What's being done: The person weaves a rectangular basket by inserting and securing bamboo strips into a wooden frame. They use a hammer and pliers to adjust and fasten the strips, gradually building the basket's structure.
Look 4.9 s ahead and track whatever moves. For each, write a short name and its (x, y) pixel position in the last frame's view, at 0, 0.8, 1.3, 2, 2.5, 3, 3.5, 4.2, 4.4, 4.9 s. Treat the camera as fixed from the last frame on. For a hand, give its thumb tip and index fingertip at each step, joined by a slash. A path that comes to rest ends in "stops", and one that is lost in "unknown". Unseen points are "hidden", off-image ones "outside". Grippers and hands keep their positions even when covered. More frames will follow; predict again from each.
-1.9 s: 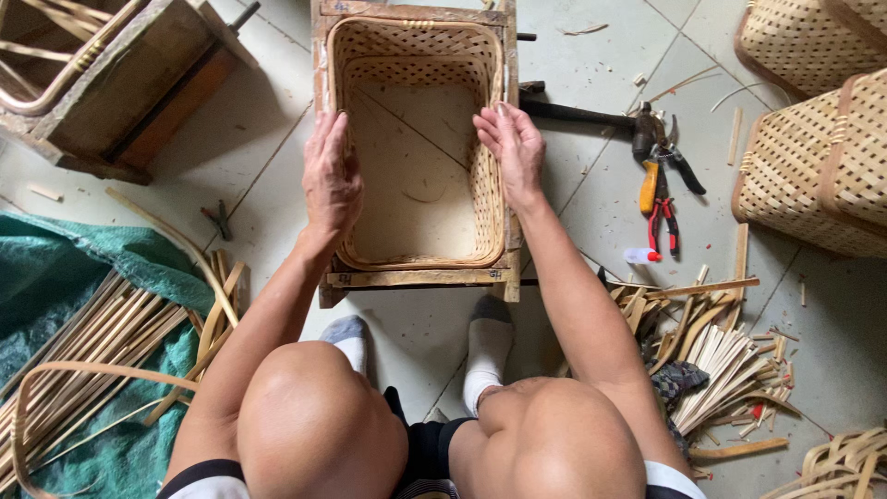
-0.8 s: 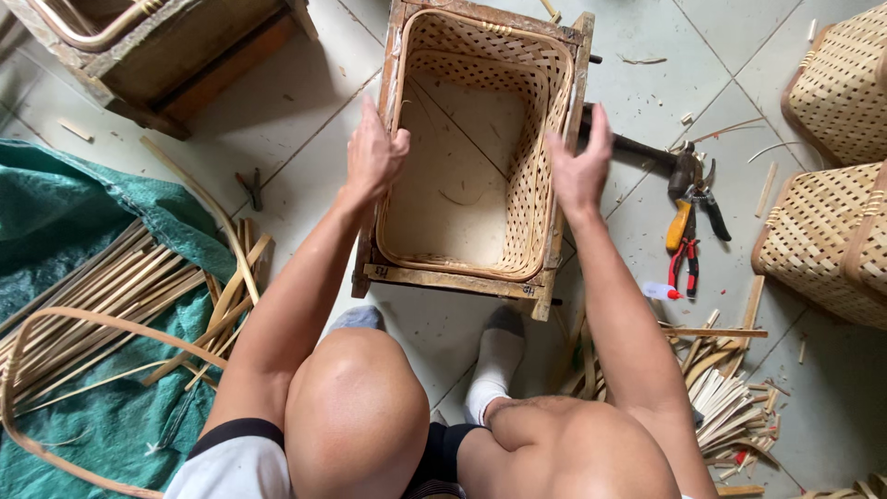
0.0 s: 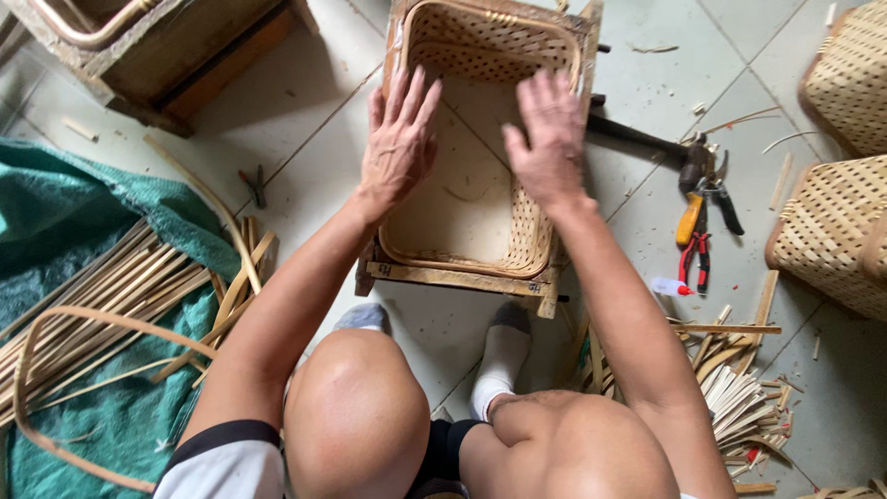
wooden frame with woven rectangular basket: (475, 144) (462, 152) (459, 149) (473, 146) (394, 137) stops
left hand: (431, 140)/(433, 83) (396, 114)/(373, 72) (461, 293)/(472, 264) (422, 300)/(415, 283) (432, 286)/(435, 231) (732, 427)/(751, 401) outside outside (849, 481)/(840, 478) (849, 424)/(826, 386)
right hand: (509, 130)/(527, 79) (547, 140)/(577, 133) (548, 137)/(561, 126) (466, 280)/(511, 296) (483, 223)/(487, 198) (738, 428)/(713, 399) outside outside outside outside

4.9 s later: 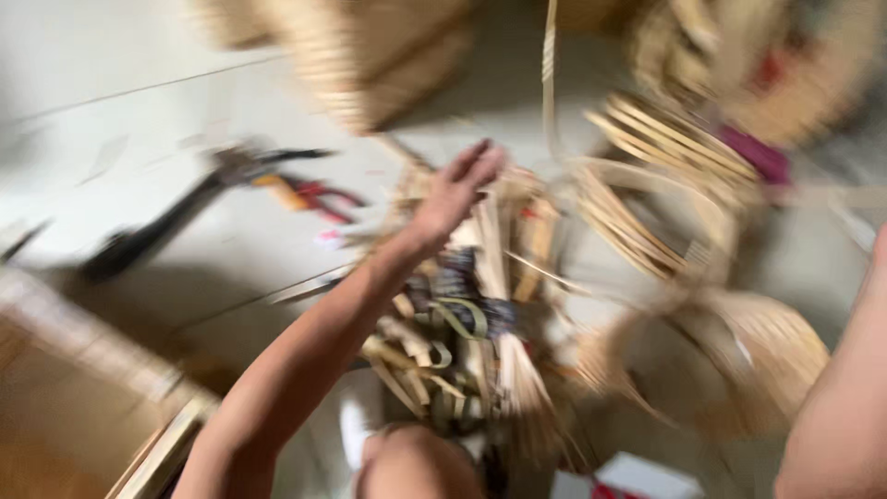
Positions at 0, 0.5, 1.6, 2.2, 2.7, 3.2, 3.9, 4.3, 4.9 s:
wooden frame with woven rectangular basket: (76, 402) (76, 402) (155, 340) (147, 419) (135, 423) (252, 360) (147, 344) (163, 325) (194, 323)
thin bamboo rim hoop: (679, 180) (190, 169) (189, 230) (193, 359) (243, 240) (317, 198) (120, 180) (39, 328) (220, 274)
left hand: (489, 161)/(484, 144) (105, 325)/(79, 285) (17, 343)/outside outside (114, 491)/outside (139, 326)/(135, 323) (124, 415)/(123, 452) (205, 413)/(214, 427) (135, 423)/(129, 442)
right hand: (852, 189)/(833, 187) (363, 122)/(376, 141) (258, 196)/(268, 196) (242, 307)/(241, 294) (319, 239)/(318, 234) (340, 342)/(334, 349) (158, 202)/(170, 214) (66, 203)/(84, 209) (275, 220)/(281, 223)

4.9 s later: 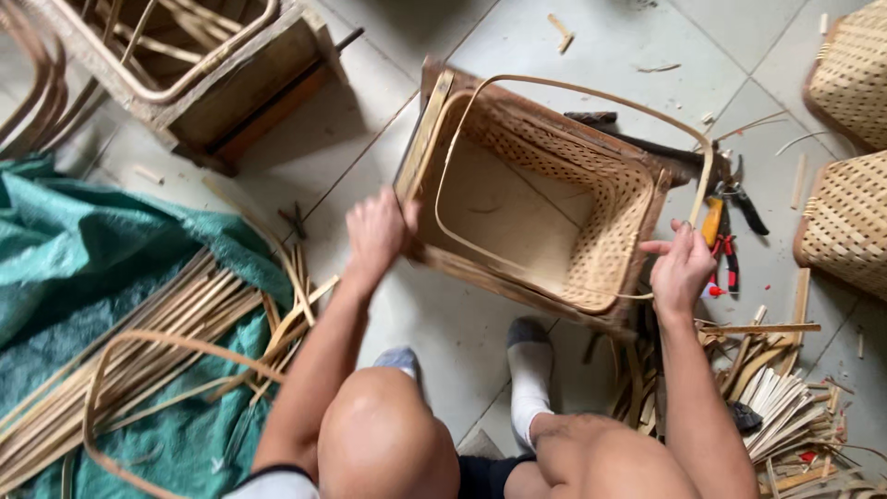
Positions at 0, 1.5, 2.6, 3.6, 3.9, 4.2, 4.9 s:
wooden frame with woven rectangular basket: (534, 201) (525, 227) (513, 226) (498, 232) (502, 236) (510, 243) (517, 226)
thin bamboo rim hoop: (571, 187) (534, 219) (517, 216) (507, 218) (505, 225) (516, 232) (521, 223)
left hand: (417, 204)/(390, 206) (434, 327)/(435, 286) (428, 316)/(429, 283) (420, 334)/(422, 303) (414, 340)/(413, 309) (414, 345)/(417, 312) (401, 195)/(393, 146)
right hand: (687, 224)/(668, 221) (656, 200)/(662, 211) (625, 256)/(627, 273) (626, 250)/(629, 264) (609, 255)/(622, 262) (516, 176)/(536, 133) (480, 165)/(500, 159)

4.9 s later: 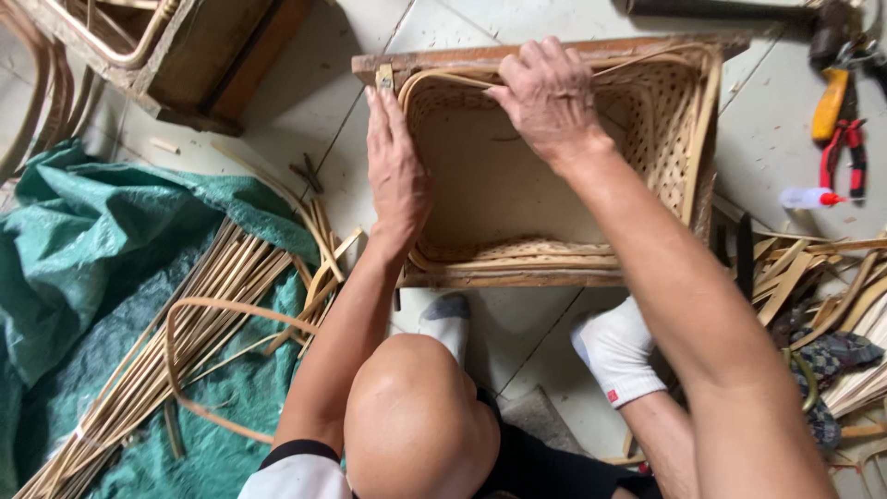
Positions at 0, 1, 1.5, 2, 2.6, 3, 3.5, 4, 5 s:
wooden frame with woven rectangular basket: (547, 164) (543, 167) (553, 169) (556, 158) (552, 173) (563, 166) (559, 163) (553, 167) (516, 186)
thin bamboo rim hoop: (552, 159) (555, 164) (563, 168) (564, 158) (565, 170) (581, 163) (575, 160) (565, 164) (519, 181)
left hand: (405, 149)/(383, 93) (403, 193)/(380, 137) (415, 171)/(398, 152) (416, 122)/(407, 127) (415, 164)/(397, 141) (440, 137)/(392, 88) (424, 109)/(370, 77) (476, 119)/(470, 70) (490, 127)/(489, 120)
right hand: (494, 94)/(516, 82) (497, 96)/(528, 95) (500, 78)/(525, 83) (491, 56)/(511, 44) (505, 88)/(526, 86) (522, 91)/(552, 90) (509, 86)/(536, 86) (512, 85)/(523, 81) (667, 122)/(695, 105)

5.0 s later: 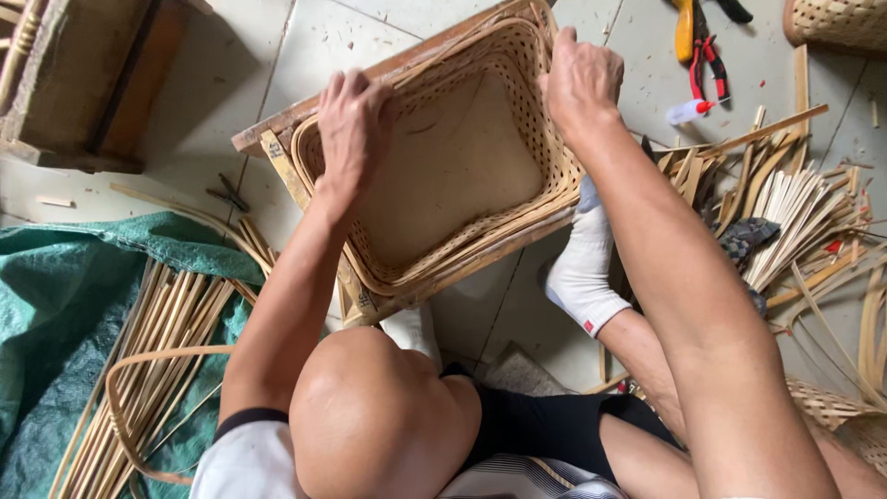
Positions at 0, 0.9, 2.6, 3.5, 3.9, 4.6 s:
thin bamboo rim hoop: (437, 152) (433, 160) (430, 168) (438, 171) (432, 172) (420, 207)
left hand: (393, 105)/(391, 99) (423, 98)/(423, 83) (436, 111)/(432, 101) (440, 118)/(436, 118) (453, 155)/(451, 149) (531, 265)/(522, 260)

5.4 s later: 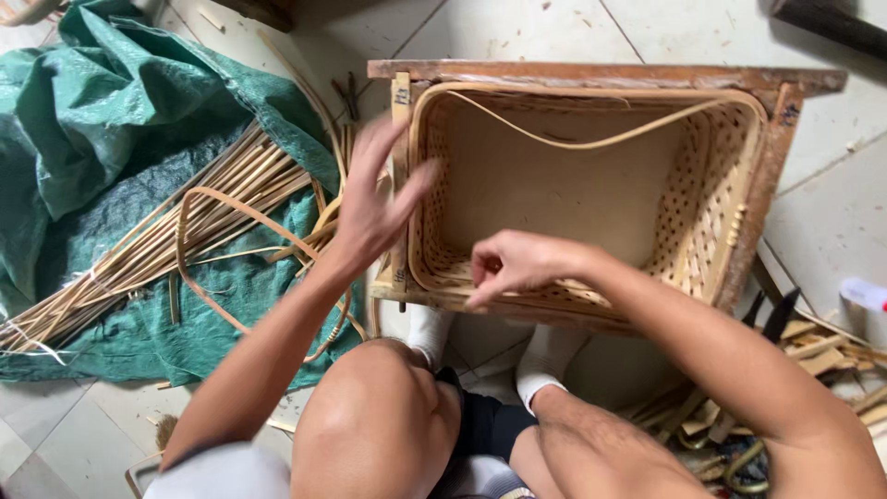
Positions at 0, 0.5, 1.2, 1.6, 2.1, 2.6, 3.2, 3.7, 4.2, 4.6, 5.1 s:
wooden frame with woven rectangular basket: (582, 197) (603, 200) (598, 196) (596, 209) (599, 202) (596, 204) (603, 206) (590, 196) (575, 201) (572, 206) (573, 189)
thin bamboo rim hoop: (582, 201) (603, 206) (598, 203) (597, 215) (600, 207) (600, 208) (607, 210) (590, 202) (571, 209) (569, 212) (573, 194)
left hand: (441, 186)/(422, 122) (431, 280)/(418, 225) (428, 277)/(420, 230) (423, 255)/(423, 211) (431, 257)/(423, 217) (421, 255)/(417, 218) (428, 257)/(426, 219) (595, 164)/(585, 46) (610, 158)/(603, 65) (606, 144)/(602, 71) (625, 141)/(595, 48)
right hand: (475, 302)/(486, 283) (498, 300)/(514, 291) (508, 308)/(517, 298) (429, 216)/(441, 210) (417, 215)/(426, 198) (421, 209)/(418, 192) (422, 216)/(432, 201) (532, 318)/(538, 289) (521, 314)/(532, 300) (519, 309)/(529, 296) (523, 335)/(512, 265)

